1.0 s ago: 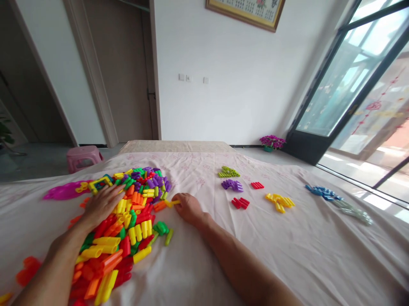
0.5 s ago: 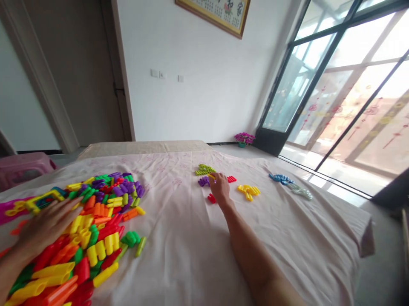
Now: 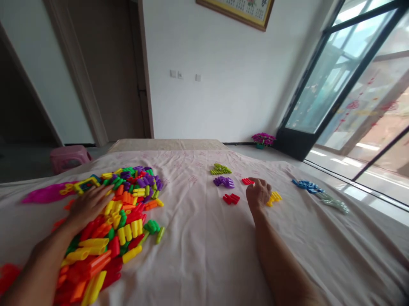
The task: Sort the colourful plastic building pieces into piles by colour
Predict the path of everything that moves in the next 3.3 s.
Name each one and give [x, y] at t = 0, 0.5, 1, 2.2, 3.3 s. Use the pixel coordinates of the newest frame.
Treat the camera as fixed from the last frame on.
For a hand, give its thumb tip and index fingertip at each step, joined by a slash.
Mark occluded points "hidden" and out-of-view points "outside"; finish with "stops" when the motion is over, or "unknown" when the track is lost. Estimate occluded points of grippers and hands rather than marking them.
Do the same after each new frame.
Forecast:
orange plastic piece: [151, 205] [151, 205] [151, 205] [178, 211] [222, 178]
left hand: [104, 200]/[113, 193] [89, 214]/[91, 195] [119, 270]/[113, 233] [109, 199]/[106, 193] unknown
right hand: [253, 185]/[250, 180] [196, 201]/[191, 200] [187, 209]/[181, 209] [185, 214]/[180, 210] [225, 176]/[222, 179]

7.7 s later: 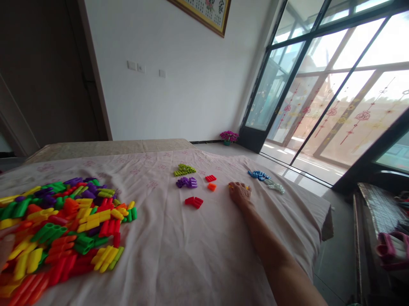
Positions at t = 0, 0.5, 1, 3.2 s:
right hand: [231, 188]/[229, 186] [210, 188]/[211, 185] [189, 205]/[186, 200] [209, 178]/[214, 174]

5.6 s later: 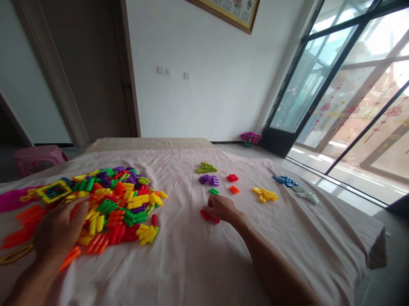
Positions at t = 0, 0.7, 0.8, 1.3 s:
right hand: [206, 209]/[211, 209] [136, 226]/[139, 216] [136, 228]/[140, 218] [206, 182]/[205, 181]

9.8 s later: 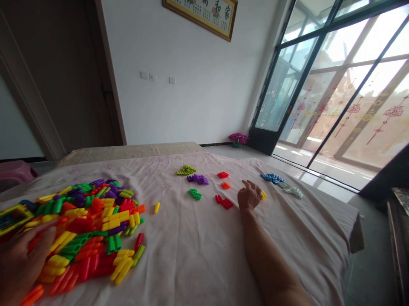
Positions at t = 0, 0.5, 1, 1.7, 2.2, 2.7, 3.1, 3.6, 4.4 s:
small yellow plastic piece: hidden hidden hidden [134, 221] [189, 190] hidden hidden hidden hidden
single yellow plastic peg: [157, 207] [157, 207] [157, 207] [157, 207] [157, 207] [157, 207] [157, 207] [155, 209] [133, 213]
right hand: [245, 188]/[242, 182] [183, 213]/[176, 212] [182, 213]/[177, 212] [133, 229]/[127, 215] [188, 191]/[185, 189] [252, 190]/[252, 188] [228, 187]/[227, 184] [163, 209]/[151, 208] [124, 222]/[126, 216]

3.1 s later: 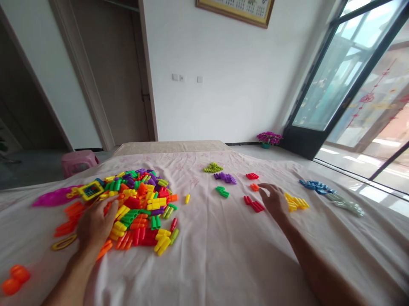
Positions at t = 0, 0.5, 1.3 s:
single yellow plastic peg: [187, 198] [187, 201] [170, 201]
left hand: [116, 202]/[117, 197] [116, 202]/[118, 196] [134, 200]/[135, 190]
right hand: [261, 190]/[259, 187] [194, 201]/[184, 199] [163, 207]/[165, 203]

